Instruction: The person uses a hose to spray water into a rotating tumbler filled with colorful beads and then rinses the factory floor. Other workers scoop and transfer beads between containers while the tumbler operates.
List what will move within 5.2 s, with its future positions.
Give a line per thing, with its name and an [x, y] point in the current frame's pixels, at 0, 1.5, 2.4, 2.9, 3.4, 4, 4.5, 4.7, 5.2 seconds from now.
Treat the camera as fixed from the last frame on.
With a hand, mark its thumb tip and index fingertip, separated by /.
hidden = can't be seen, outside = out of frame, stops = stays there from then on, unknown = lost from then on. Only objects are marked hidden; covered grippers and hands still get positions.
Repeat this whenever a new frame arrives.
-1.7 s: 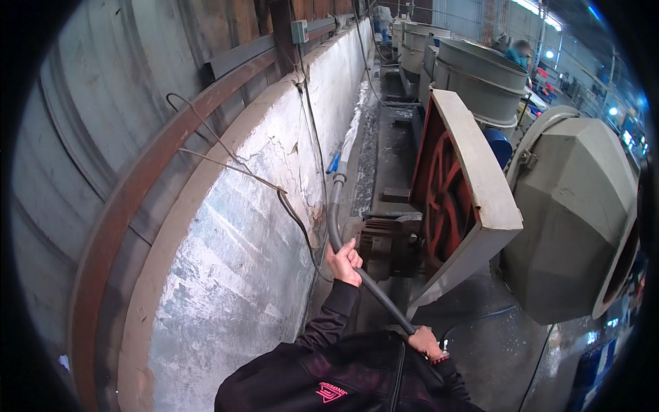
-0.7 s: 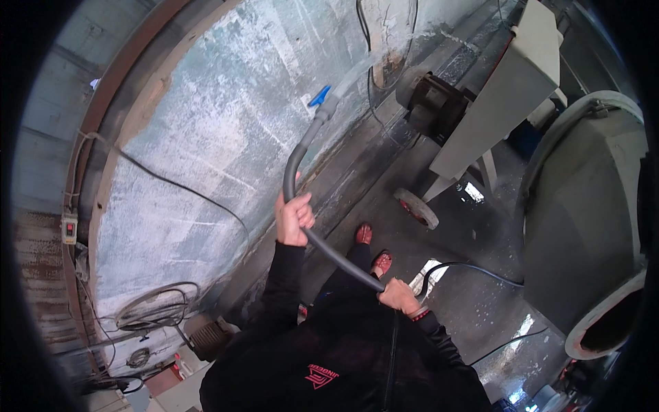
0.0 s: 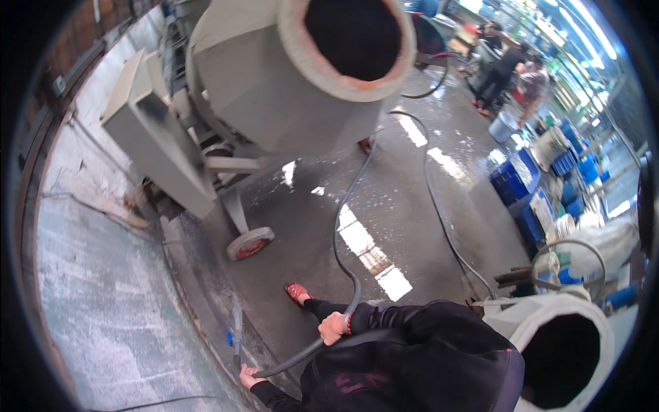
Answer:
gray water hose with blue valve: [276, 370] [442, 161] [445, 113] [476, 79] [503, 91] [513, 86] [488, 111] [492, 112] [503, 123]
left hand: [240, 362]/[241, 368] [451, 179]/[443, 171] [465, 115]/[457, 108] [480, 83]/[477, 84] [431, 135]/[419, 132] [417, 150]/[408, 156] [409, 117]/[407, 123] [414, 100]/[414, 106] [430, 98]/[434, 102]
right hand: [326, 339]/[329, 336] [429, 154]/[422, 146] [435, 102]/[434, 103] [481, 110]/[471, 109] [499, 91]/[503, 97] [507, 73]/[511, 77] [493, 100]/[496, 103] [497, 105]/[500, 108] [510, 127]/[511, 130]

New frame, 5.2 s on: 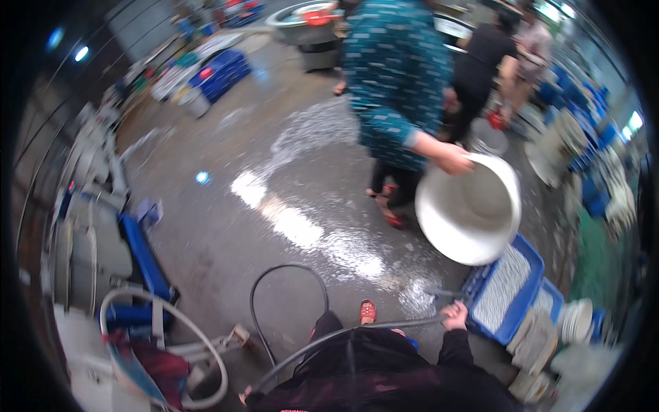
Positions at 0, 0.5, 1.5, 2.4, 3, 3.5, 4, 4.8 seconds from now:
gray water hose with blue valve: [430, 320] [440, 302] [398, 229] [423, 259] [429, 316] [417, 209] [449, 267] [498, 304]
left hand: [232, 383]/[242, 383] [240, 334]/[251, 332] [298, 105]/[295, 110] [393, 120]/[390, 119] [394, 181]/[393, 182] [413, 178]/[413, 179] [412, 157]/[410, 157] [418, 189]/[416, 190]
right hand: [457, 301]/[459, 312] [478, 304]/[475, 312] [439, 293]/[430, 300] [432, 316]/[424, 320] [439, 360]/[429, 361] [447, 349]/[436, 351] [457, 316]/[448, 317] [523, 316]/[517, 318]

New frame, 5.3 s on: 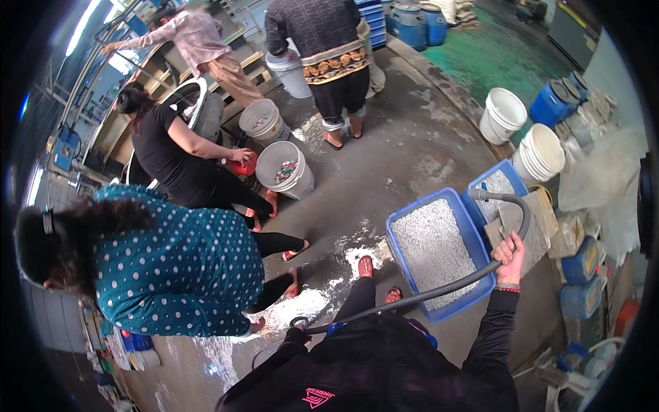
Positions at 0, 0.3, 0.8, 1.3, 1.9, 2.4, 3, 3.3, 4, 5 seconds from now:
gray water hose with blue valve: [486, 271] [467, 203] [474, 89] [496, 55] [444, 30] [427, 4] [436, 18] [451, 24] [463, 45] [450, 38]
left hand: [308, 331]/[306, 332] [308, 312]/[306, 311] [307, 251]/[302, 249] [366, 174]/[363, 179] [452, 28]/[454, 34] [438, 6]/[437, 8] [444, 14]/[441, 17] [458, 16]/[461, 23] [463, 33]/[469, 41] [452, 26]/[457, 31]

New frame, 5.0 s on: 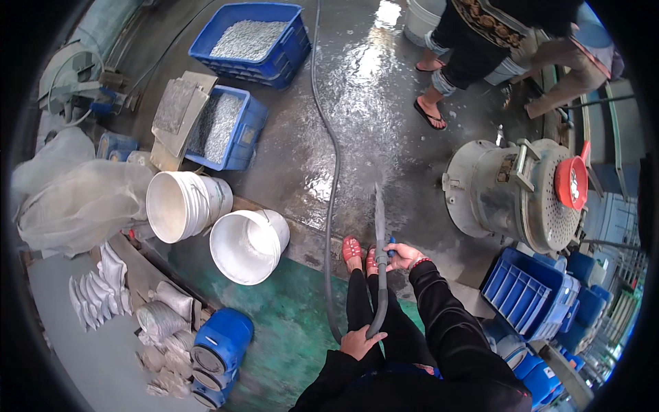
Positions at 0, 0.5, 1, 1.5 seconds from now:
gray water hose with blue valve: [381, 309] [398, 298] [393, 283] [375, 251]
left hand: [384, 332]/[371, 333] [409, 317]/[398, 313] [393, 300]/[387, 287] [381, 269]/[375, 258]
right hand: [384, 248]/[382, 248] [406, 233]/[404, 235] [426, 253]/[423, 253] [436, 324]/[434, 319]

